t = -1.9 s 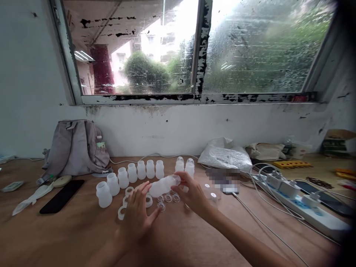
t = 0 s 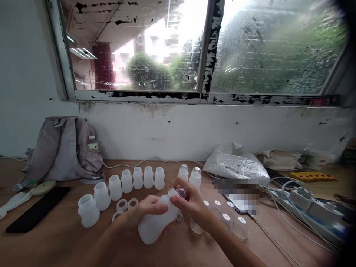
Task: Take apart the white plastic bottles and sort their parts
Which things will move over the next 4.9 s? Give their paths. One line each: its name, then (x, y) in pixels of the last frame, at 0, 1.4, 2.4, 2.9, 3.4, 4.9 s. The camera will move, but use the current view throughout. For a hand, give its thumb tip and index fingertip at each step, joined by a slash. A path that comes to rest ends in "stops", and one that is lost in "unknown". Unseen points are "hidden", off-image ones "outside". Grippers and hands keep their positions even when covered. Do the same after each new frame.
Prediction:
white plastic bottle: (156, 222) (150, 201) (150, 206) (145, 202) hidden (170, 181)
white screw ring: (174, 199) (165, 197) (165, 202) (167, 199) (176, 238) (176, 243)
clear silicone nipple: (181, 193) (171, 194) (172, 199) (174, 196) (176, 234) (176, 235)
left hand: (167, 206)/(173, 220) (162, 213)/(157, 202) (161, 221)/(158, 204) (153, 214)/(148, 204) unknown
right hand: (170, 198)/(173, 195) (175, 192)/(176, 194) (175, 195)/(178, 200) (179, 195)/(180, 197) (167, 216)/(165, 210) (174, 236)/(174, 228)

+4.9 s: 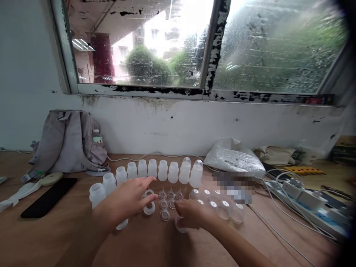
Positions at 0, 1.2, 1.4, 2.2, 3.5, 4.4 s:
clear dome cap: (186, 161) (186, 161) (186, 161) (186, 161) (186, 161) (193, 168)
white screw ring: (181, 225) (151, 218) (150, 220) (145, 220) (140, 219) (146, 218)
left hand: (156, 195)/(157, 183) (147, 228)/(151, 213) (143, 225)/(152, 218) (138, 222)/(142, 208) (136, 219)/(138, 206) (154, 207)/(148, 204)
right hand: (179, 219)/(179, 213) (184, 217)/(178, 210) (183, 220)/(177, 214) (180, 220)/(175, 207) (181, 208)/(178, 208) (188, 170)/(188, 164)

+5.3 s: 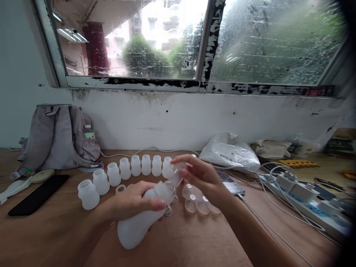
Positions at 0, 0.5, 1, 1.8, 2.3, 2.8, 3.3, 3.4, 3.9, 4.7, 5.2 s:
white plastic bottle: (141, 220) (148, 187) (153, 190) (157, 217) (158, 203) (159, 194) (152, 217) (149, 226) (153, 191) (134, 221) (132, 223)
clear dome cap: (175, 174) (177, 181) (196, 225) (197, 223) stops
white screw ring: (164, 193) (156, 182) (161, 186) (173, 197) (173, 205) (168, 184) (170, 196) (172, 202) (160, 184) (160, 190) (160, 191)
clear silicone nipple: (170, 185) (162, 180) (169, 184) (180, 190) (180, 196) hidden hidden hidden (167, 179) (167, 183) (167, 182)
left hand: (167, 203)/(167, 209) (159, 191)/(151, 185) (163, 196)/(155, 188) (182, 220)/(182, 212) unknown
right hand: (182, 171)/(174, 164) (182, 185)/(178, 177) (176, 207)/(175, 197) (164, 189)/(178, 198) (165, 209)/(165, 205) (161, 175)/(172, 185) (162, 178)/(182, 194) (163, 184)/(184, 198) (166, 172)/(181, 183) (172, 176)/(172, 183) (174, 176)/(169, 180)

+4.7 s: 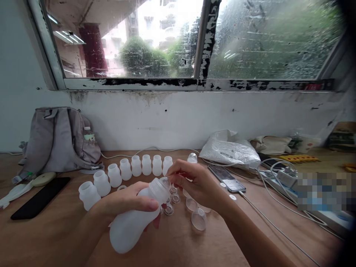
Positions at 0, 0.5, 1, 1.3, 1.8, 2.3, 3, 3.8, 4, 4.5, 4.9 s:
white plastic bottle: (134, 222) (132, 224) (127, 193) (137, 175) (150, 188) (177, 166) (178, 170) (183, 170) stops
white screw ring: (159, 191) (159, 191) (160, 173) (165, 232) (160, 233) (160, 233) (162, 225) (158, 173) (159, 176) (161, 178) (164, 177)
clear silicone nipple: (165, 182) (165, 182) (167, 170) (164, 225) (160, 229) (160, 229) (161, 221) (153, 173) (155, 176) (156, 177) (158, 177)
left hand: (163, 203)/(165, 211) (159, 203)/(164, 208) (143, 167)/(146, 173) (145, 170)/(142, 158) (156, 183)/(158, 164) (167, 211)/(165, 207) (160, 223)/(161, 220) (151, 175)/(155, 172) (152, 175)/(156, 174) stops
right hand: (171, 175)/(171, 183) (173, 176)/(168, 179) (171, 170)/(168, 170) (164, 215)/(166, 221) (167, 170)/(164, 165) (182, 160)/(181, 160) (182, 164)/(180, 162) (156, 183)/(153, 170) (157, 185)/(153, 171) (159, 188)/(152, 171) (163, 187)/(155, 170)

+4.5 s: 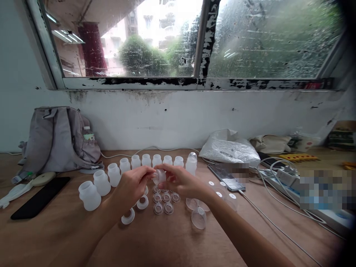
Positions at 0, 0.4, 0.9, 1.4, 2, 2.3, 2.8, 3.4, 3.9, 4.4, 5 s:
white plastic bottle: (191, 167) (191, 167) (191, 167) (191, 167) (191, 167) (191, 167) (191, 167) (191, 167) (193, 169) (157, 181) (142, 233)
clear dome cap: (192, 156) (192, 156) (192, 156) (192, 156) (192, 156) (192, 156) (192, 156) (192, 156) (194, 156) (171, 165) (191, 159)
white screw ring: (161, 177) (164, 177) (173, 161) (192, 151) (193, 151) (184, 163) (144, 222) (141, 216) stops
white screw ring: (192, 161) (192, 161) (192, 161) (192, 161) (192, 161) (192, 161) (192, 161) (192, 161) (193, 161) (165, 171) (160, 199)
clear silicone nipple: (156, 177) (158, 177) (165, 185) (178, 206) stops
clear silicone nipple: hidden hidden hidden hidden hidden hidden hidden hidden hidden (170, 165) (167, 189)
left hand: (152, 174)/(156, 176) (152, 175)/(157, 175) (166, 189)/(168, 183) (183, 212)/(183, 205) (183, 210)/(183, 200) (159, 173)/(159, 168) (130, 180)/(131, 178) (129, 193)/(130, 189) (145, 185)/(143, 183) (172, 194)/(168, 182) (152, 228)/(165, 227)
right hand: (159, 187)/(152, 170) (163, 186)/(155, 170) (173, 169)/(167, 156) (190, 158)/(184, 144) (192, 159)/(186, 144) (181, 171)/(179, 155) (146, 232)/(143, 214) (160, 176)/(159, 171) (192, 158)/(195, 151) (163, 178)/(164, 162) (193, 165)/(183, 153)

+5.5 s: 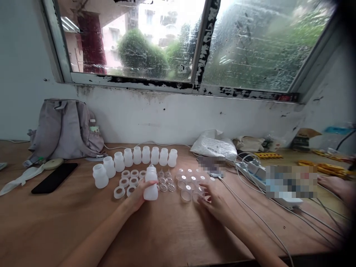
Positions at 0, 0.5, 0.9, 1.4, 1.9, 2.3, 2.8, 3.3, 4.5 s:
white plastic bottle: (151, 188) (161, 195) (154, 196) (149, 198) (145, 193) (148, 194) (149, 194) (143, 173) (186, 163)
white screw ring: (151, 173) (169, 188) (158, 184) (155, 181) (154, 174) (159, 177) (164, 172) (159, 196) (158, 202)
clear silicone nipple: (152, 167) hidden hidden hidden (159, 171) (164, 173) (169, 170) (160, 192) (158, 200)
left hand: (157, 180)/(157, 180) (165, 202)/(165, 183) (163, 197)/(163, 190) (151, 187)/(160, 196) (144, 179)/(159, 188) (148, 181)/(161, 191) (149, 181)/(161, 190) (143, 175)/(146, 174) (160, 213)/(161, 198)
right hand: (199, 196)/(198, 185) (174, 185)/(173, 176) (157, 176)/(158, 177) (153, 173)/(153, 175) (158, 175)/(155, 175) (168, 169)/(168, 175) (173, 168)/(170, 168) (160, 189)/(157, 192) (189, 160)/(186, 158)

